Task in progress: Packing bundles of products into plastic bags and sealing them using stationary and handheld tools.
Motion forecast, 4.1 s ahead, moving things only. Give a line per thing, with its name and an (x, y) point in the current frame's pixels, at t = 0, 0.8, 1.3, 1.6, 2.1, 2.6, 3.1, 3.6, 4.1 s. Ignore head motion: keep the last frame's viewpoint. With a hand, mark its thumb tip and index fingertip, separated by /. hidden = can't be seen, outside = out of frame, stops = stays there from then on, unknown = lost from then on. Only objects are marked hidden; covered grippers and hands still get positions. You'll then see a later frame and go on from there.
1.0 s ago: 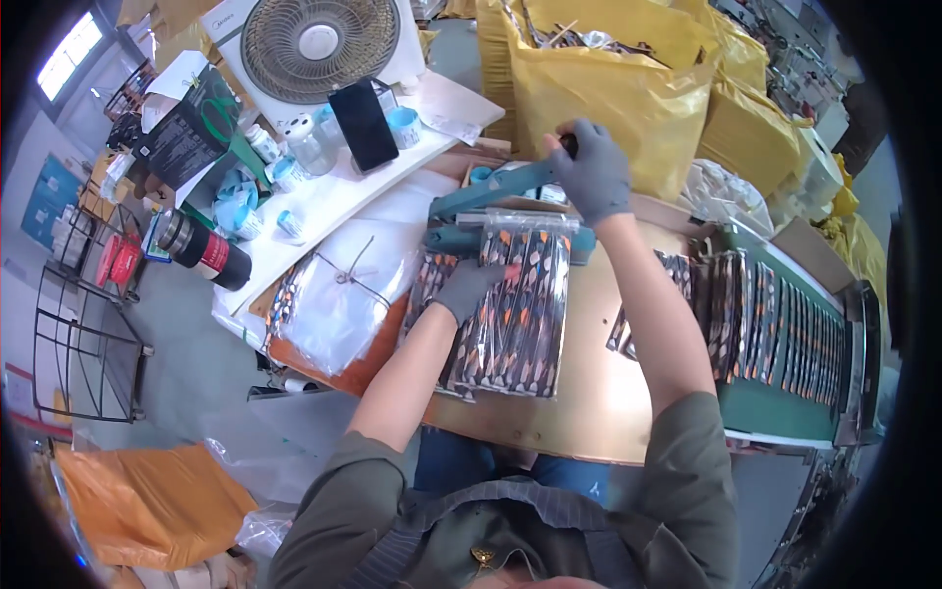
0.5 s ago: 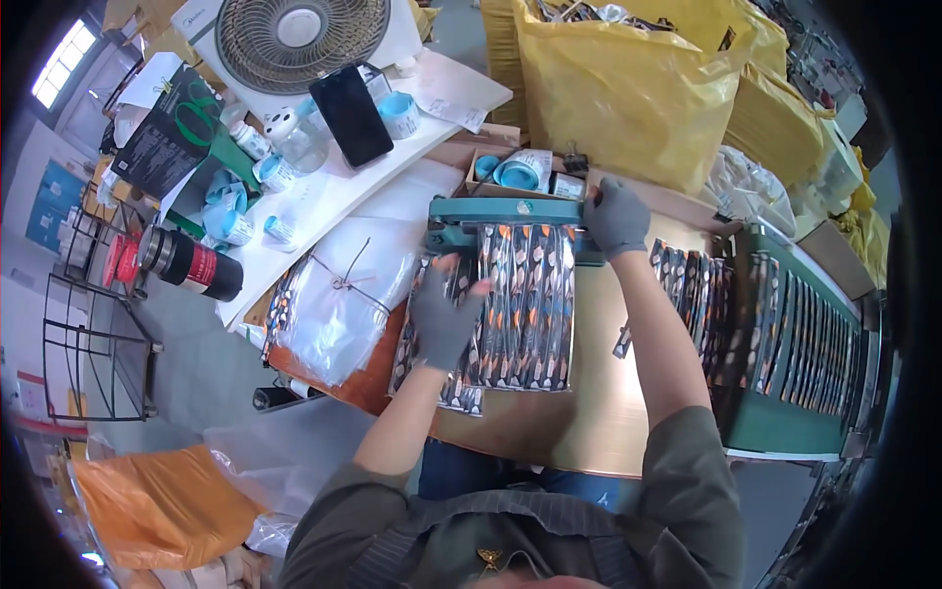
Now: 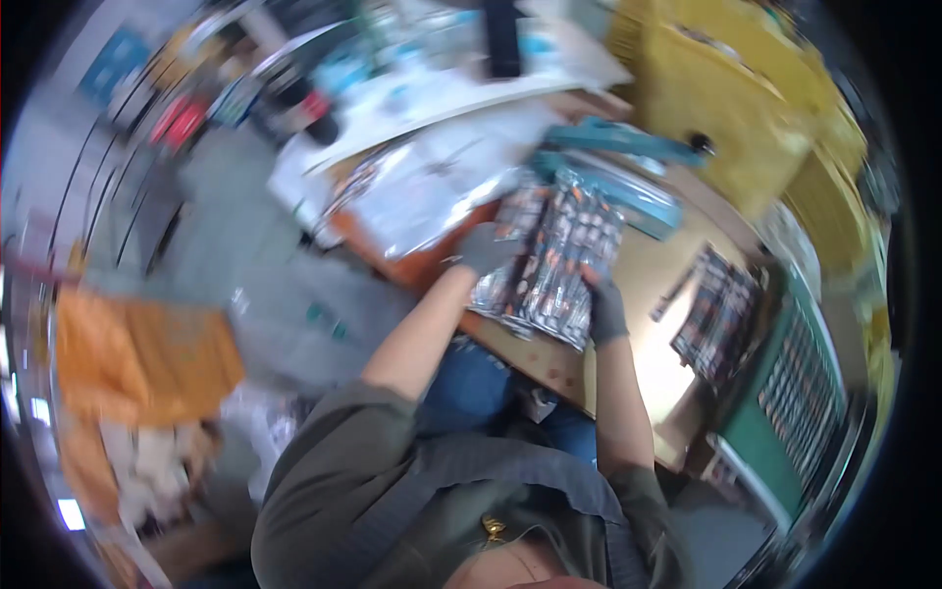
bagged pack of black and orange sticks: (567, 262) (330, 340) (311, 432) (311, 432) hidden hidden hidden hidden hidden
second bagged pack of black and orange sticks: (508, 253) (271, 380) hidden hidden hidden hidden hidden hidden hidden
large translucent plastic sack: (316, 324) (344, 356) (318, 339) (326, 341) (337, 339) stops
small clear plastic bag: hidden hidden hidden hidden (423, 216) (483, 284) (552, 362) (584, 252) (617, 272)
bundle of black and orange wrapped sticks: (715, 317) (715, 317) (715, 317) (715, 317) (715, 317) (715, 317) (715, 317) (711, 321) (686, 315)
left hand: (523, 248)/(503, 238) (284, 369)/(298, 375) (228, 358)/(243, 381) (232, 341)/(233, 348) (414, 225)/(409, 219) (517, 332)/(517, 338) (550, 365)/(579, 357) (661, 280)/(647, 253) (695, 285)/(670, 277)
right hand: (589, 270)/(583, 261) (353, 344)/(339, 316) (376, 269)/(370, 246) (443, 290)/(449, 247) (589, 376)/(614, 354) (551, 368)/(562, 353) (632, 355)/(655, 337) (721, 301)/(764, 306) (717, 300)/(723, 323)

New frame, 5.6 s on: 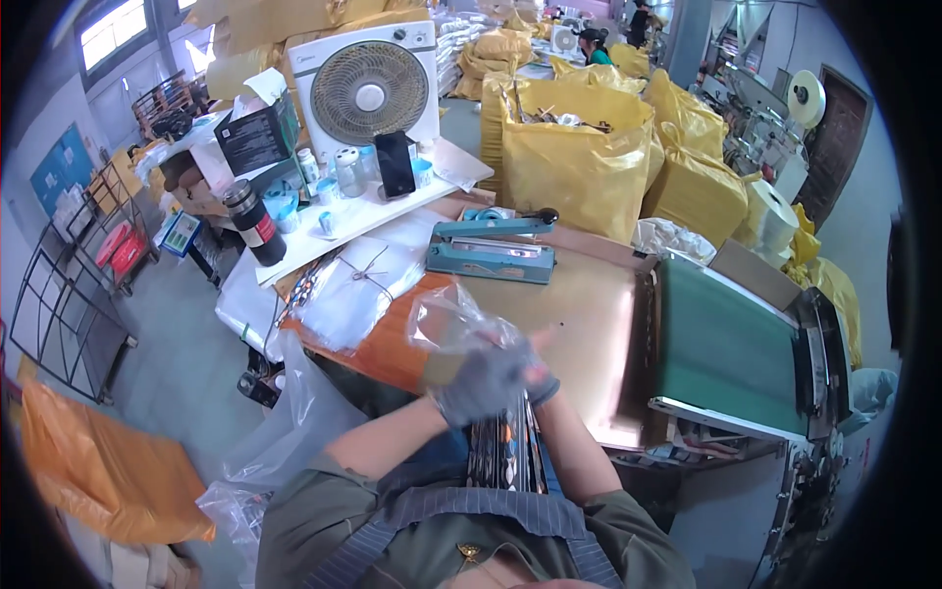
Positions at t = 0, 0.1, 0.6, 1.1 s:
small clear plastic bag: (459, 324) (485, 316) (518, 395) (513, 290)
bundle of black and orange wrapped sticks: (505, 434) (510, 420) (527, 406) (517, 295)
left hand: (513, 357)/(520, 340) (520, 380)/(524, 364) (530, 377)/(526, 370) (511, 254)/(507, 260)
right hand: (506, 354)/(485, 325) (528, 352)/(499, 324) (550, 373)/(559, 372) (609, 274)/(615, 267)

